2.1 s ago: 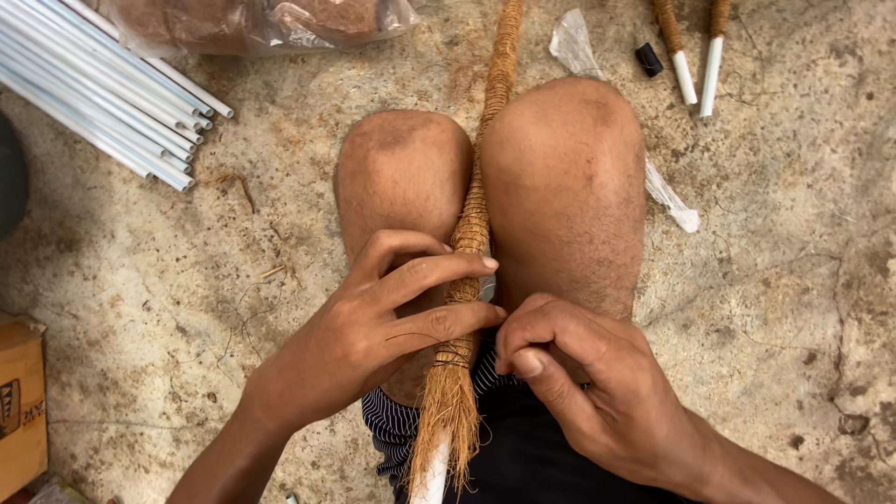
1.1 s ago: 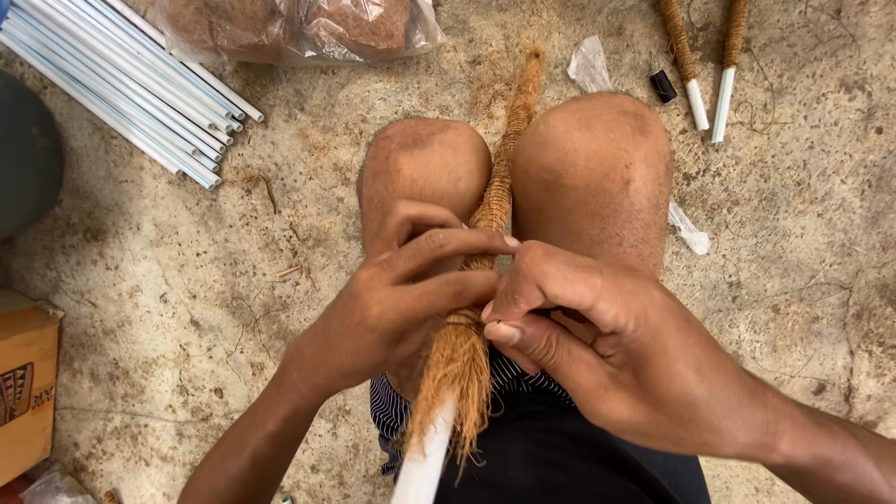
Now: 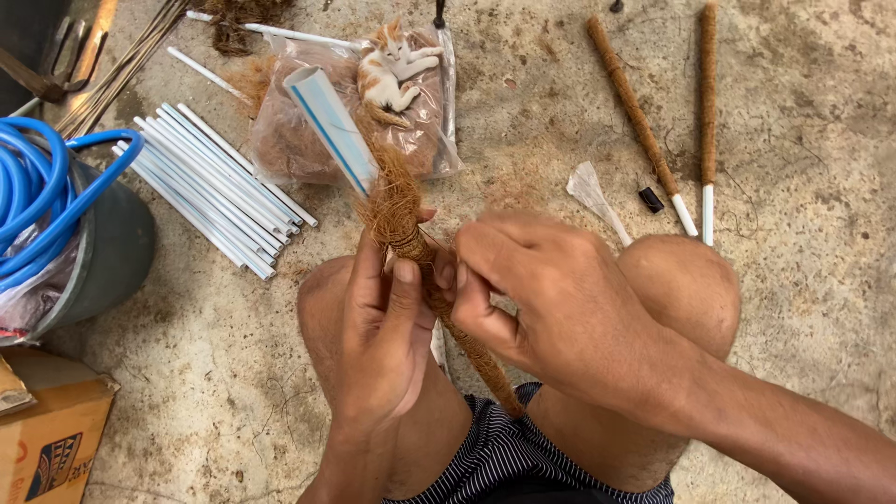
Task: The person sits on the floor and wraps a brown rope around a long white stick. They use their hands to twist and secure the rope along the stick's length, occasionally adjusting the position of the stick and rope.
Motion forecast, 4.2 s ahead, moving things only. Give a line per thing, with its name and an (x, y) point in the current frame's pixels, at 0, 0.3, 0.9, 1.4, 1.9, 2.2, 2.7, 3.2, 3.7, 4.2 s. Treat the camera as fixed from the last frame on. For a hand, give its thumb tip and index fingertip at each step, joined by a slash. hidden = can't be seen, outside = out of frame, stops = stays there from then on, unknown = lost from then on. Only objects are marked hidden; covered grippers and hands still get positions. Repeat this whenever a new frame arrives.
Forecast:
white pipe wrapped in brown coir rope: (426, 269) (421, 263) (425, 264) (429, 264) (429, 264) (435, 262) (453, 252) (422, 233) (452, 267) (464, 276)
left hand: (415, 264)/(418, 209) (409, 260)/(417, 206) (419, 251)/(421, 209) (417, 255)/(424, 209) (422, 251)/(438, 217) (420, 251)/(445, 214) (443, 239)/(450, 212) (386, 190)/(426, 154) (404, 204)/(423, 194) (461, 188)/(480, 216)
right hand: (471, 273)/(481, 292) (458, 247)/(464, 271) (441, 221)/(453, 262) (445, 236)/(433, 224) (464, 236)/(453, 231) (468, 252)/(459, 270) (481, 257)/(468, 250) (440, 179)/(431, 172) (465, 207)/(460, 194) (464, 216)/(460, 201)

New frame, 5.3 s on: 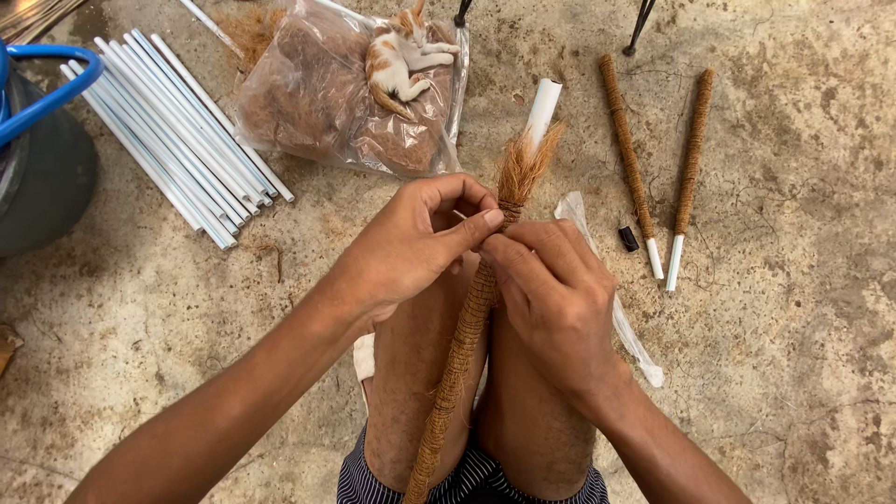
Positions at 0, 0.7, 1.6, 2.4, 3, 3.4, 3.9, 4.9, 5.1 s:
left hand: (501, 221)/(501, 225) (508, 214)/(504, 213) (506, 209)/(504, 202) (512, 214)/(515, 205) (508, 215)/(505, 191) (514, 217)/(512, 183) (517, 233)/(526, 212) (517, 227)/(520, 218) (522, 224)/(525, 211)
right hand: (489, 251)/(491, 239) (524, 219)/(525, 215) (521, 227)/(517, 216) (526, 217)/(523, 209) (536, 216)/(531, 204) (526, 218)/(527, 210) (536, 217)/(538, 218) (531, 226)/(534, 218) (534, 225)/(537, 219)

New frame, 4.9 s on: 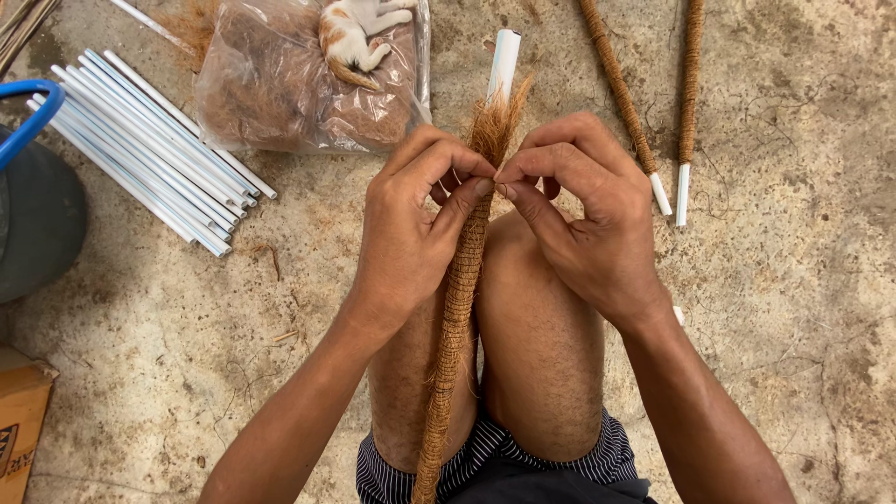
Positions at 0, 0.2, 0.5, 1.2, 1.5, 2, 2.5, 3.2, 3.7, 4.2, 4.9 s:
left hand: (491, 187)/(491, 177) (494, 183)/(494, 168) (473, 178)/(490, 210) (469, 180)/(462, 191) (469, 178)/(462, 183) (465, 172)/(462, 167) (465, 174)/(464, 160) (466, 169)/(458, 159) (465, 171)/(466, 158) stops
right hand: (505, 184)/(505, 174) (506, 183)/(507, 175) (483, 193)/(490, 179) (483, 181)/(485, 174) (480, 173)/(483, 171) (490, 174)/(497, 169) (485, 165)/(499, 161) (490, 162)/(487, 160) (487, 164)/(489, 162) (495, 171)/(492, 159) (493, 167)/(497, 165)

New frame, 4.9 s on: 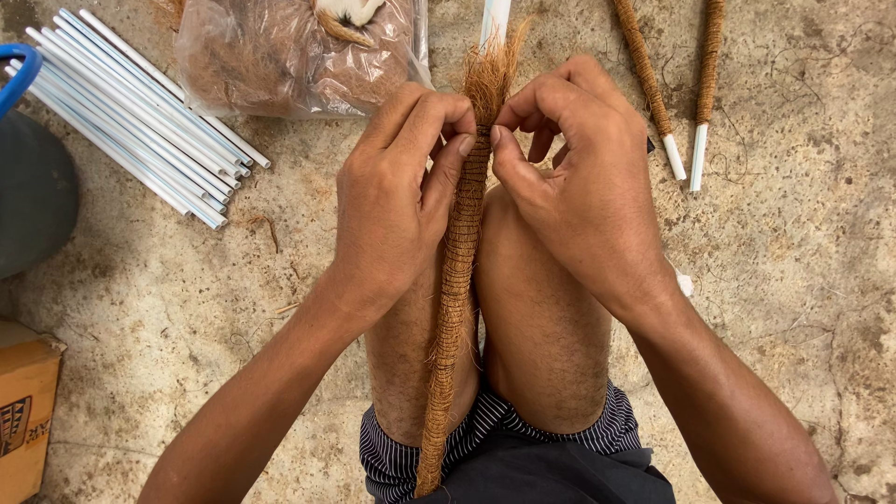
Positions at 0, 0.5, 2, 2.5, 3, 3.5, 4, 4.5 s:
left hand: (472, 139)/(471, 124) (467, 138)/(468, 124) (466, 118)/(466, 109) (468, 135)/(470, 120) (465, 142)/(470, 133) (448, 138)/(456, 132) (435, 128)/(442, 130) (429, 129)/(440, 139)
right hand: (502, 132)/(507, 131) (502, 135)/(514, 126) (541, 137)/(514, 127) (515, 125)/(519, 120) (497, 139)/(507, 122) stops

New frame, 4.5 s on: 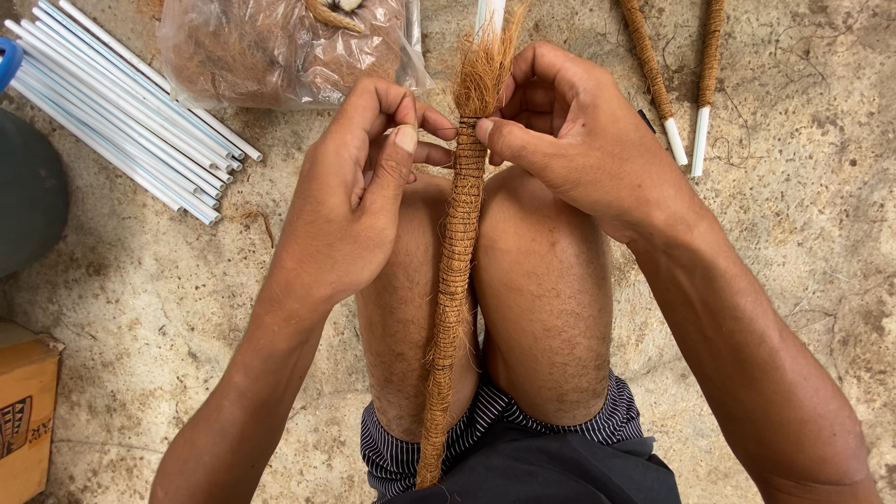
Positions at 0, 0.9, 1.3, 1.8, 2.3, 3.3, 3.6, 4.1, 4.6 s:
white pipe wrapped in brown coir rope: (459, 241) (463, 242) (463, 242) (463, 241) (462, 241) (461, 243) (455, 241) (453, 240) (434, 223)
left hand: (414, 125)/(426, 136) (402, 136)/(420, 145) (402, 124)/(413, 134) (407, 126)/(416, 137) (413, 133)/(419, 137) (477, 159)/(438, 109) (475, 159)/(456, 112) (469, 157)/(465, 115) (429, 132)/(460, 88)
right hand: (484, 132)/(491, 116) (491, 138)/(481, 97) (489, 139)/(483, 131) (497, 143)/(485, 136) (498, 139)/(498, 145) (517, 129)/(515, 130) (533, 132)/(526, 132) (496, 179)/(491, 187) (516, 109)/(515, 130)

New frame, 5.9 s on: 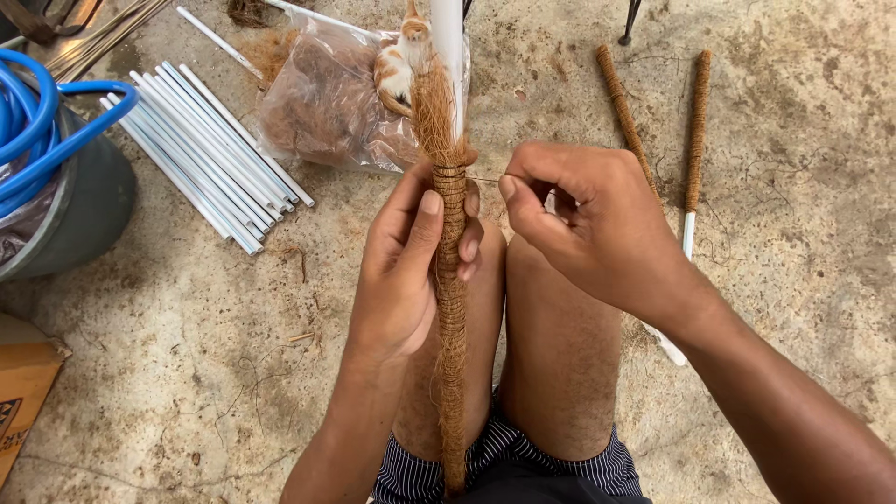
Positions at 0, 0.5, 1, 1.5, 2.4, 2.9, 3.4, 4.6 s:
white pipe wrapped in brown coir rope: (449, 245) (432, 248) (413, 259) (413, 260) (427, 255) (435, 261) (445, 262) (425, 257)
left hand: (440, 197)/(464, 154) (407, 215)/(462, 174) (384, 210)/(425, 182) (393, 205)/(432, 173) (411, 192)/(442, 166) (458, 211)/(416, 160) (422, 219)/(439, 210) (413, 235)/(409, 222)
right hand: (512, 187)/(519, 216) (500, 175)/(509, 200) (472, 212)/(488, 235) (467, 173)/(469, 186) (477, 184)/(485, 207) (419, 258)/(411, 223) (427, 273)/(437, 261) (412, 249)/(417, 237)

